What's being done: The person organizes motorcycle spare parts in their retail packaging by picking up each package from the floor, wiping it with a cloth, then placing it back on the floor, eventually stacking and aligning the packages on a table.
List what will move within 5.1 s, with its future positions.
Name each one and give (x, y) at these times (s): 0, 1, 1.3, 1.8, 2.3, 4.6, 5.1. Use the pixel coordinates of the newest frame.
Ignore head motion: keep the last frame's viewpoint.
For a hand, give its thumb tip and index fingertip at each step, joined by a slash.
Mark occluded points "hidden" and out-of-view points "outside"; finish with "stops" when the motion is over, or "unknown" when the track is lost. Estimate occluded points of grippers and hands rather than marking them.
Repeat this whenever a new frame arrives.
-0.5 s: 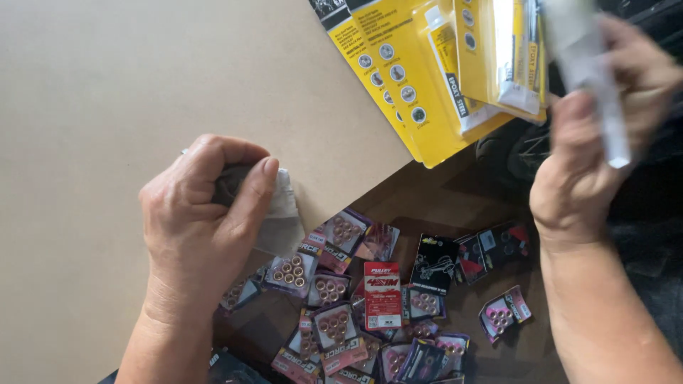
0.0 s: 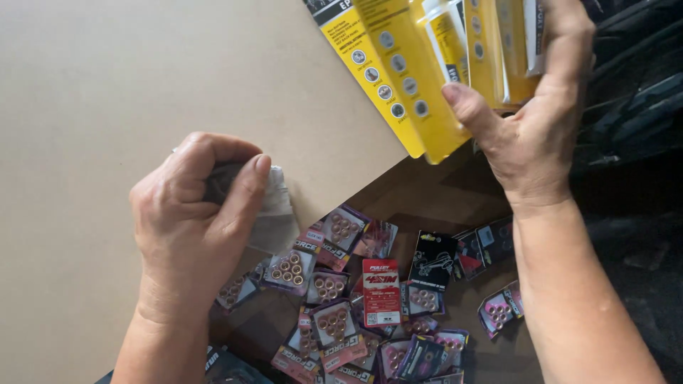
grey wiping cloth: (264, 207) (266, 215) (280, 204) (309, 212) (334, 219) (315, 213) (316, 211)
stack of yellow epoxy blister packs: (422, 75) (420, 86) (430, 84) (436, 29) (416, 27) hidden hidden
left hand: (263, 158)/(252, 156) (266, 171)/(254, 167) (321, 193)/(297, 161) (362, 75)/(371, 38) (368, 101)/(365, 64) (342, 104)/(330, 54) (341, 107)/(326, 58)
right hand: (451, 104)/(529, 25) (413, 183)/(457, 80) (399, 181)/(493, 67) (404, 92)/outside (423, 39)/(463, 12) unknown

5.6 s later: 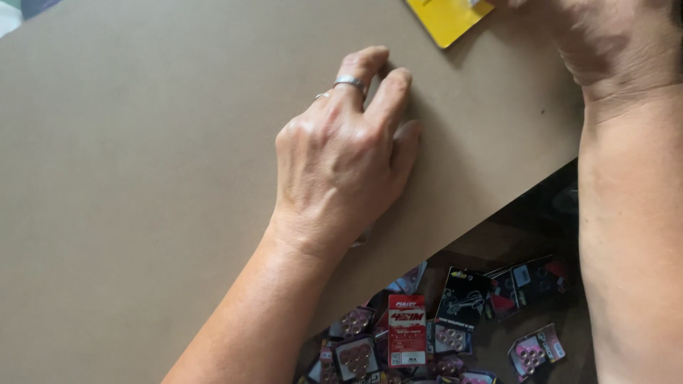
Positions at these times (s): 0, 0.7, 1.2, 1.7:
left hand: (405, 126)/(397, 76) (397, 131)/(388, 89) (404, 137)/(395, 100) (413, 141)/(403, 108)

